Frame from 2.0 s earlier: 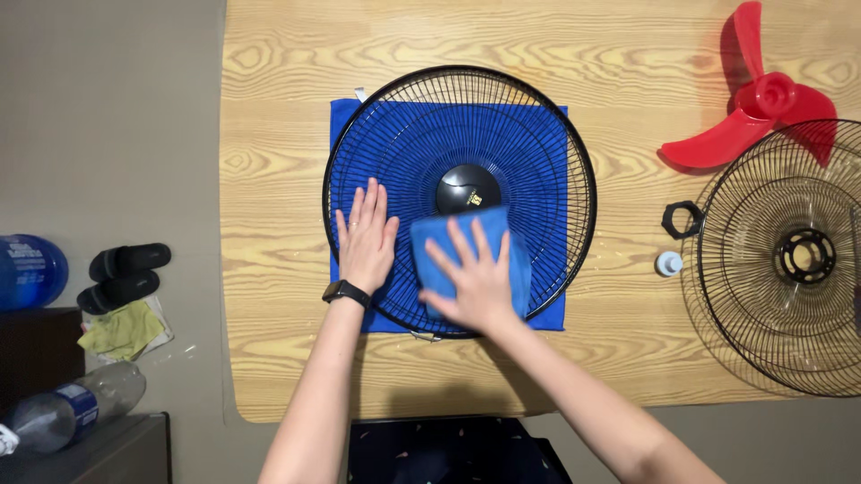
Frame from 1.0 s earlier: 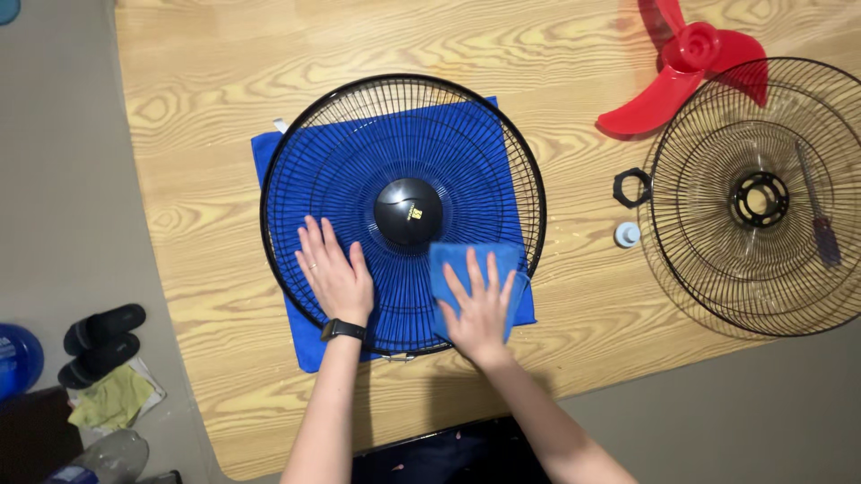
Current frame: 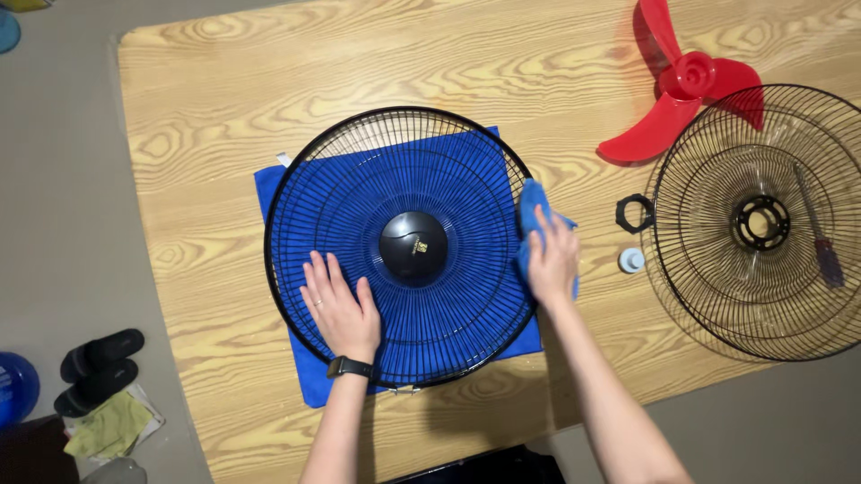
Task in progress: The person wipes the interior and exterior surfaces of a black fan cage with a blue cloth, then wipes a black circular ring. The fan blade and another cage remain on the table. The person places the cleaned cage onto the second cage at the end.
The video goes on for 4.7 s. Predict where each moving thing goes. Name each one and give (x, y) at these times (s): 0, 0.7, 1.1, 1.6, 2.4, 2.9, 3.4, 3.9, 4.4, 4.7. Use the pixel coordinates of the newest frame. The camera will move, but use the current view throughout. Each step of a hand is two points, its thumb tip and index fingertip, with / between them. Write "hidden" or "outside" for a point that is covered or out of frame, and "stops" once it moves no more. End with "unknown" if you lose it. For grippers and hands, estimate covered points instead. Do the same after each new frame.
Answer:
light blue cleaning cloth: (541, 235) (491, 182) (513, 162) (490, 162) (445, 146) (411, 203) (397, 123) (389, 200) (354, 145) (349, 240)
left hand: (364, 279)/(330, 256) (368, 277)/(334, 252) (364, 278)/(329, 254) (372, 279)/(333, 255) (372, 278)/(331, 254) (369, 279)/(330, 257) (370, 277)/(330, 256) (367, 276)/(316, 261) (357, 287)/(320, 270) (355, 310)/(304, 303)
right hand: (534, 231)/(544, 203) (467, 189)/(481, 155) (509, 150)/(512, 130) (458, 155)/(458, 122) (414, 156)/(408, 118) (400, 205)/(386, 156) (364, 121)/(352, 106) (356, 234)/(337, 183) (309, 143)/(311, 130) (342, 270)/(311, 220)

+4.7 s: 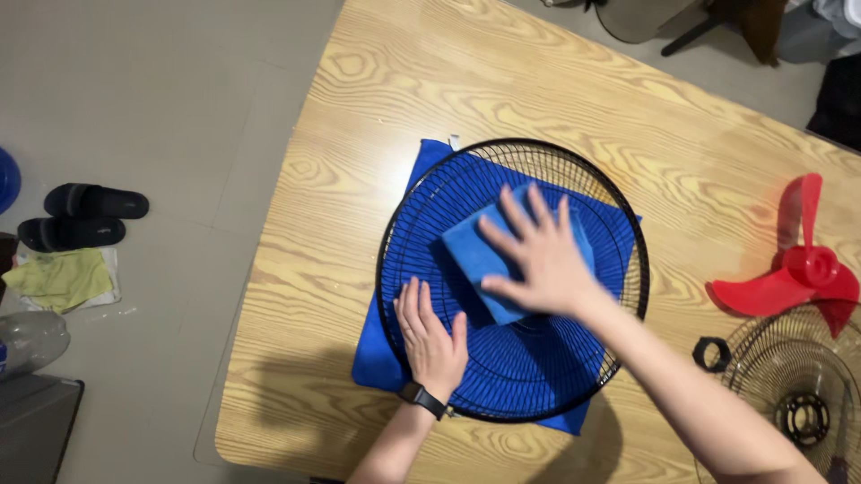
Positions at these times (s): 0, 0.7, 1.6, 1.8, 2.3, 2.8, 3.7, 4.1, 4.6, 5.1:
light blue cleaning cloth: (511, 253) (476, 185) (437, 246) (490, 309) (473, 330) (454, 330) (484, 317) (521, 343) (513, 369) (598, 359)
left hand: (463, 313)/(426, 282) (446, 316)/(414, 290) (397, 331)/(366, 304) (340, 321)/(322, 295) (357, 287)/(352, 263) (294, 317)/(292, 292) (327, 303)/(325, 281) (380, 295)/(376, 272) (418, 294)/(412, 268) (493, 281)/(487, 244)
right hand: (486, 274)/(485, 215) (454, 172)/(448, 152) (388, 248)/(376, 225) (456, 330)/(449, 268) (421, 355)/(424, 297) (425, 337)/(405, 297) (438, 342)/(422, 299) (457, 371)/(462, 326) (496, 387)/(473, 356) (521, 382)/(534, 352)

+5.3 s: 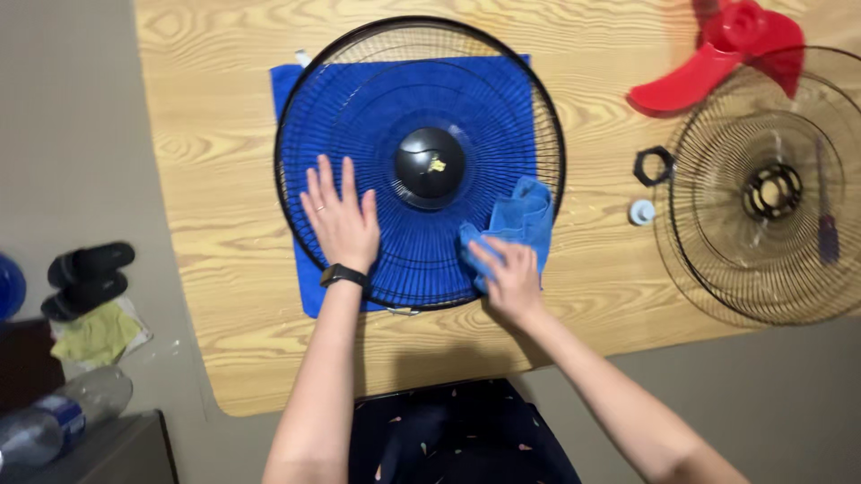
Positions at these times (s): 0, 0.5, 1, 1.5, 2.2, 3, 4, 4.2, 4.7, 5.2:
light blue cleaning cloth: (514, 231) (508, 193) (540, 224) (498, 234) (477, 263) (416, 364) (421, 361) (418, 366) (410, 364) (445, 361)
black fan cage with solid center cap: (425, 163) (425, 163) (419, 167) (430, 164) (434, 168) (436, 165) (437, 164) (439, 165) (438, 163) (442, 154)
thin black circular ring: (420, 163) (420, 163) (417, 168) (425, 168) (423, 178) (421, 182) (420, 186) (421, 190) (416, 191) (427, 191)
left hand: (371, 191)/(346, 158) (367, 191)/(343, 158) (317, 213)/(281, 214) (291, 226)/(310, 231) (298, 224)/(290, 225) (310, 219)/(284, 221) (327, 221)/(294, 221) (330, 222)/(295, 221) (338, 220)/(295, 218) (300, 226)/(277, 228)
right hand: (487, 275)/(475, 244) (445, 220)/(470, 177) (534, 228)/(528, 208) (454, 231)/(468, 211) (454, 291)/(448, 259) (431, 324)/(418, 325) (441, 321)/(431, 319) (439, 322)/(430, 318) (428, 322)/(419, 320) (473, 304)/(455, 308)

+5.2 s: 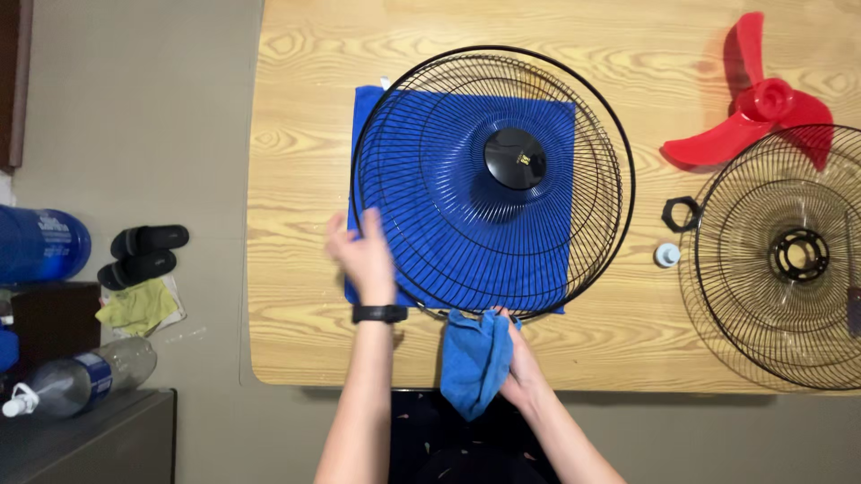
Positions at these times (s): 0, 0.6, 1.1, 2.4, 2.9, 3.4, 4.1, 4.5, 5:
light blue cleaning cloth: (475, 360) (520, 400) (607, 252) (527, 18) (655, 42) (738, 49) (589, 101) (624, 142) (729, 29)
black fan cage with solid center cap: (495, 172) (487, 171) (490, 171) (502, 193) (475, 184) (493, 161) (516, 223) (451, 197) (504, 154)
left hand: (368, 211)/(345, 215) (338, 157)/(358, 172) (304, 129)/(329, 153) (415, 129)/(421, 153) (374, 139)/(380, 165) (239, 149)/(256, 193) (548, 157)/(471, 168) (276, 106)/(257, 158) (259, 175)/(299, 192)
right hand: (508, 310)/(491, 312) (503, 366)/(490, 352) (611, 210)/(610, 199) (471, 48)/(514, 39) outside/(657, 3) outside (535, 43)/(566, 45) (647, 65)/(619, 101) outside

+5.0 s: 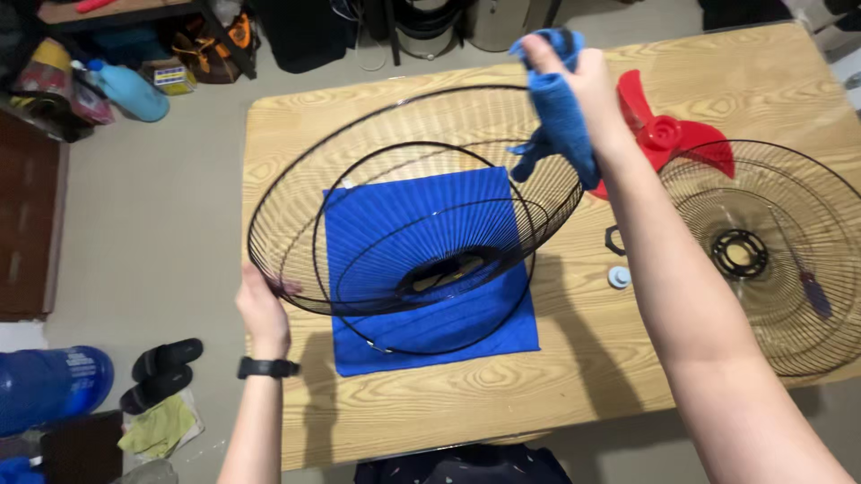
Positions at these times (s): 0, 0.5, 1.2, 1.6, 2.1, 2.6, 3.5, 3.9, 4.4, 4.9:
light blue cleaning cloth: (556, 110) (469, 145) (378, 144) (433, 245) (401, 199) (349, 131) (430, 84) (425, 248) (416, 239) (427, 96)
black fan cage with solid center cap: (428, 222) (414, 258) (385, 240) (380, 233) (365, 226) (365, 221) (390, 205) (375, 210) (379, 204) (384, 219)
left hand: (245, 268)/(280, 278) (382, 167)/(355, 179) (304, 123)/(289, 165) (257, 136)/(257, 174) (243, 145)/(252, 176) (230, 151)/(236, 175) (238, 184)/(252, 209) (222, 211)/(240, 229) (229, 208)/(248, 226) (222, 233)/(242, 251)
right hand: (539, 44)/(537, 72) (439, 94)/(465, 112) (349, 157)/(377, 94) (421, 246)/(419, 214) (365, 222)/(374, 183) (304, 136)/(322, 80) (418, 74)/(444, 52) (396, 276)/(408, 238) (398, 265)/(412, 241) (413, 90)/(425, 47)

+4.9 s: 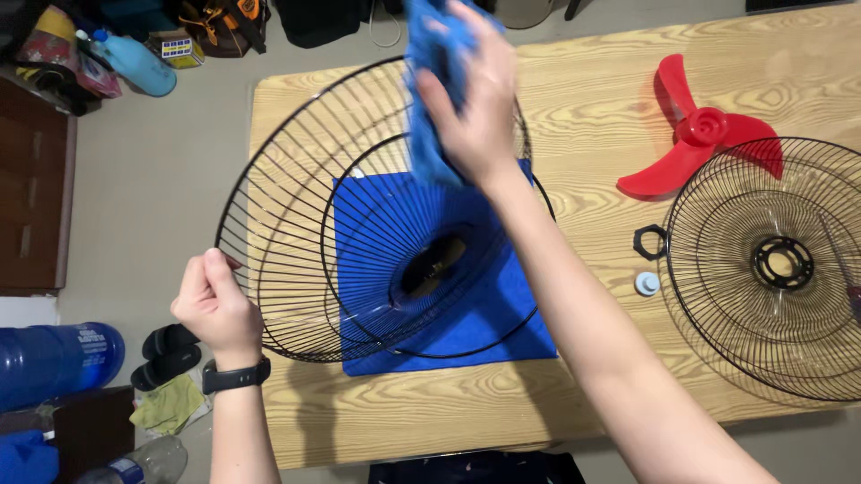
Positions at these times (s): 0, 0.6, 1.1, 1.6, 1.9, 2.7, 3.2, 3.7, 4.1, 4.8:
light blue cleaning cloth: (439, 91) (437, 272) (459, 85) (395, 128) (384, 97) (376, 155) (550, 98) (425, 116) (340, 213) (363, 181)
black fan cage with solid center cap: (390, 226) (366, 224) (390, 245) (439, 224) (403, 226) (369, 207) (397, 217) (418, 266) (400, 249) (392, 261)
left hand: (211, 250)/(235, 266) (188, 264)/(216, 277) (230, 357)/(255, 369) (307, 240)/(326, 225) (270, 219)/(291, 220) (213, 228)/(234, 227) (236, 316)/(262, 322) (252, 303)/(284, 281) (277, 240)/(298, 237) (246, 264)/(265, 284)
right hand: (422, 85)/(436, 32) (428, 280)/(426, 246) (425, 59)/(445, 73) (325, 125)/(395, 109) (352, 133)/(353, 77) (342, 187)/(365, 124) (545, 101)/(533, 90) (380, 97)/(403, 83) (309, 231)/(305, 172) (324, 200)/(348, 129)

